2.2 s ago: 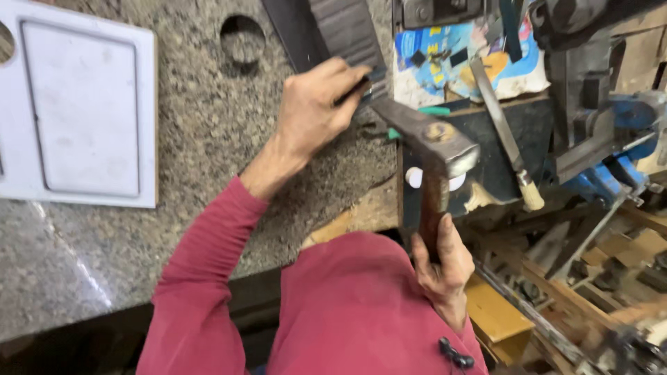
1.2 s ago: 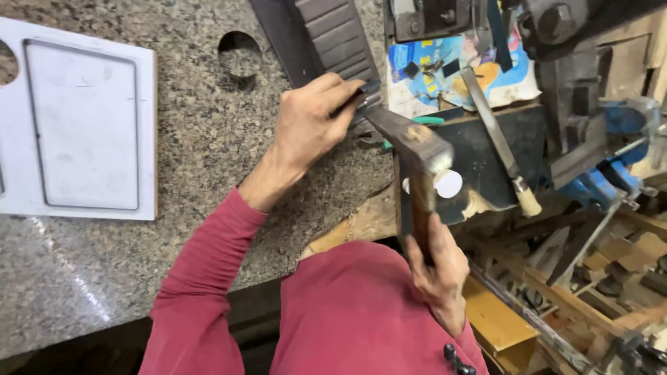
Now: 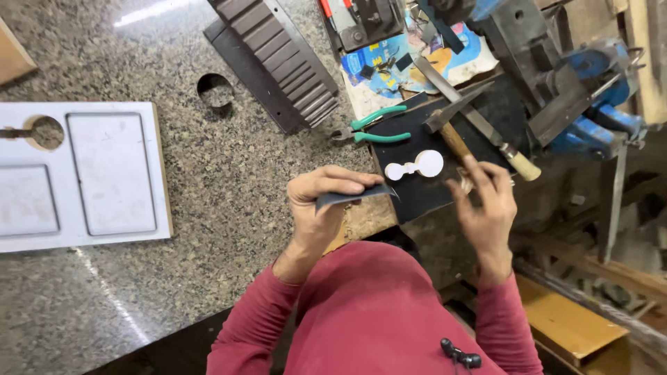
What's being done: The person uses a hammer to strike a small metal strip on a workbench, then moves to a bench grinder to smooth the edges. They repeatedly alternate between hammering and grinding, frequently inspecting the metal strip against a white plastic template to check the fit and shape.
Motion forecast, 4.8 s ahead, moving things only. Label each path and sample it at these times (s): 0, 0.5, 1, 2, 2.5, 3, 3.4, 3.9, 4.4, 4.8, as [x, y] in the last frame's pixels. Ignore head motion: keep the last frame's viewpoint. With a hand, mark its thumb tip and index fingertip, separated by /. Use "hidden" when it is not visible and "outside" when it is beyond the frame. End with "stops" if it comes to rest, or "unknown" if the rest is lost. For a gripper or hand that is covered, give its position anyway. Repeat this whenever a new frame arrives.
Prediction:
wooden-handled hammer: [451, 135] [528, 180] [528, 180] [508, 131] [388, 147] [370, 141] [369, 138] [368, 136] [361, 144] [367, 143]
small curved metal strip: [354, 195] [430, 233] [413, 210] [292, 110] [294, 89] [298, 92] [304, 92] stops
left hand: [349, 194]/[354, 188] [404, 227]/[419, 226] [417, 218]/[415, 200] [287, 104]/[278, 95] [301, 91]/[297, 77] [305, 93]/[303, 81] stops
right hand: [449, 180]/[469, 155] [460, 212]/[472, 208] [440, 206]/[443, 195] [476, 192]/[482, 168] [397, 213]/[414, 179] [388, 208]/[407, 171] [390, 206]/[404, 171] [392, 205]/[403, 172] stops

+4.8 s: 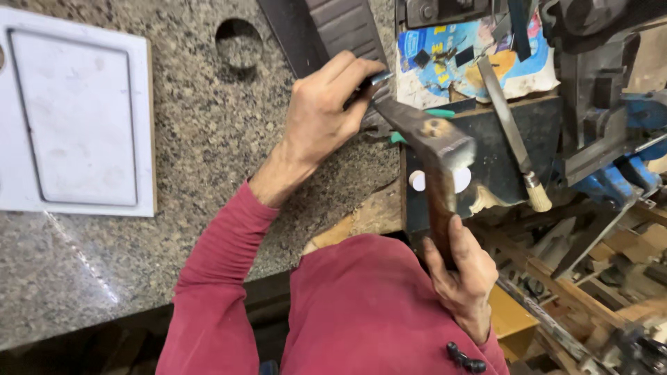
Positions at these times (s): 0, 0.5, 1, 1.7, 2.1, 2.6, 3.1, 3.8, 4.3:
wooden-handled hammer: [440, 179] [426, 177] [435, 186] [427, 184] [440, 183] [437, 182] [413, 182] [506, 143] [469, 164]
small curved metal strip: [370, 83] [372, 85] [372, 83] [370, 83] [372, 81] [371, 79] [365, 84] [411, 143] [487, 231]
left hand: [369, 90]/[378, 70] [370, 89]/[383, 69] [370, 90]/[380, 70] [374, 84]/[385, 62] [369, 93]/[381, 70] [370, 90]/[381, 70] [365, 91]/[377, 73] [412, 129]/[408, 124] [489, 217]/[474, 219]
right hand: [428, 238]/[455, 213] [420, 237]/[445, 210] [422, 241]/[449, 221] [420, 241]/[446, 217] [425, 236]/[453, 215] [421, 234]/[450, 214] [408, 237]/[427, 213] [506, 190]/[529, 166] [494, 265]/[539, 239]

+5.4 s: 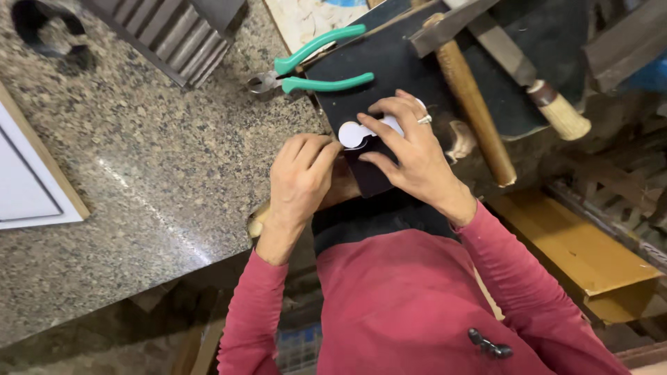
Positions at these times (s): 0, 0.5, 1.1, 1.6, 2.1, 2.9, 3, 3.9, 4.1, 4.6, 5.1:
wooden-handled hammer: [463, 83] [463, 83] [463, 83] outside outside outside outside outside outside [656, 231] [495, 125]
small curved metal strip: [346, 148] [342, 147] [334, 153] [502, 163] outside outside outside outside outside [619, 181] [356, 157]
white two-lobed template: [375, 130] [371, 132] [392, 111] stops
left hand: [332, 157]/[338, 144] [333, 155]/[334, 138] [327, 162]/[331, 147] [497, 181]/[502, 162] outside outside outside outside outside [579, 185]/[620, 177] [329, 171]/[341, 159]
right hand: [363, 159]/[360, 119] [362, 143]/[362, 122] [424, 130]/[447, 99] [655, 209]/[640, 165] [647, 269]/[657, 251] outside outside outside outside [581, 253]/[612, 195] [485, 162]/[500, 101]

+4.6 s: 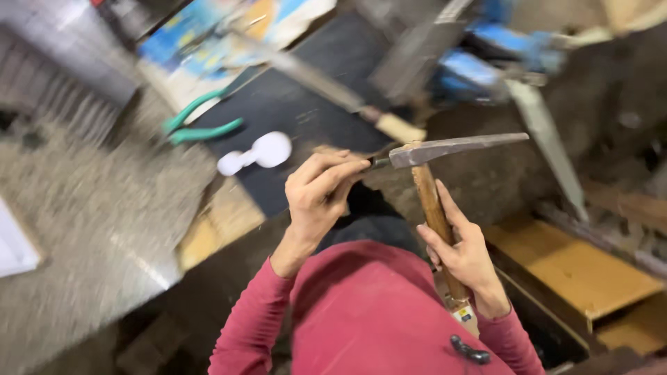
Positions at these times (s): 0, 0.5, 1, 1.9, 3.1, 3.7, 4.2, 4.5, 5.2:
wooden-handled hammer: [430, 198] [320, 135] [324, 128] stops
small curved metal strip: [373, 164] [230, 178] [231, 172] [231, 173] [219, 182] [223, 190] [223, 199] [220, 201] [213, 177]
white two-lobed template: [256, 154] [256, 154] [255, 157] [264, 163] [257, 165] [275, 153] [275, 159] [274, 159] [289, 163]
left hand: [356, 171]/[361, 160] [218, 190]/[217, 180] [226, 187]/[224, 172] [225, 182]/[221, 164] [217, 194]/[217, 170] [222, 202]/[224, 182] [222, 214]/[221, 191] [218, 217]/[220, 193] [217, 199]/[205, 171]
right hand: [419, 230]/[436, 179] [322, 168]/[321, 124] [253, 169]/[234, 149] [257, 172]/[242, 155] [266, 183]/[242, 150] [255, 188]/[265, 151] [256, 194]/[267, 158] [256, 194]/[266, 155] [284, 157]/[273, 153]

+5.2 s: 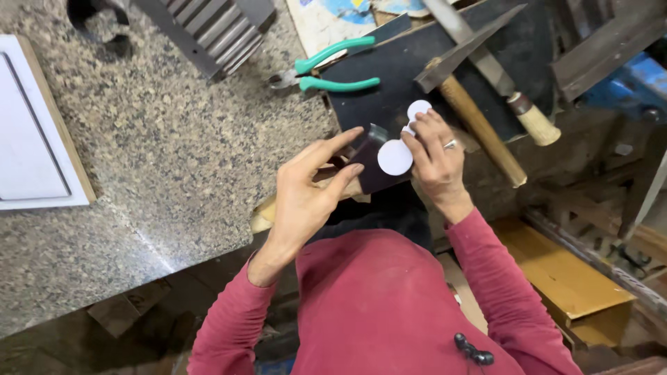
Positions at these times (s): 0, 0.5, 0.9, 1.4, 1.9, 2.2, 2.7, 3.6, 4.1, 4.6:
small curved metal strip: [365, 144] [531, 14] outside outside outside outside outside outside outside outside
white two-lobed template: [403, 143] [394, 132] stops
long steel lever of the bending machine: [642, 196] [620, 167] [575, 209] [552, 206] [551, 204] [554, 204] [551, 203] [553, 195] [558, 190] [565, 191]
left hand: [359, 170]/[359, 134] [504, 54]/[540, 12] outside outside outside outside outside outside outside outside
right hand: [409, 136]/[405, 129] [588, 203]/[617, 195] [585, 260]/[595, 262] [575, 243]/[580, 246] [575, 250]/[581, 255] [572, 245]/[579, 245] [572, 245]/[578, 247] [578, 248]/[587, 248] [578, 238]/[587, 242] [580, 234]/[589, 234]

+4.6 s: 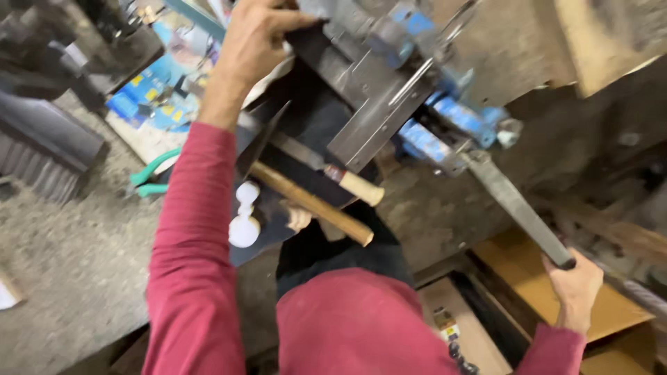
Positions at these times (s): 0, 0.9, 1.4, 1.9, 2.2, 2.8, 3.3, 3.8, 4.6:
small curved metal strip: [317, 23] [193, 262] [159, 260] [145, 267] [147, 272] [147, 299] [154, 301] [157, 300] [173, 254]
white two-lobed template: [245, 218] [245, 218] [249, 216] [215, 244] [221, 217] [109, 286] [111, 300] [109, 300] [195, 258]
long steel lever of the bending machine: [521, 210] [504, 239] stops
left hand: [280, 38]/[316, 15] [200, 286]/[182, 229] [164, 272]/[154, 242] [150, 277]/[140, 249] [152, 283]/[141, 254] [157, 323]/[145, 284] [162, 320]/[151, 289] [168, 317]/[150, 287] [183, 267]/[148, 236]
right hand: [547, 255]/[561, 254] [318, 264]/[317, 249] [256, 233]/[267, 210] [247, 244]/[225, 221] [243, 217]/[250, 199] [160, 280]/[170, 239] [172, 284]/[182, 243] [177, 282]/[195, 238] [257, 224]/[243, 225]

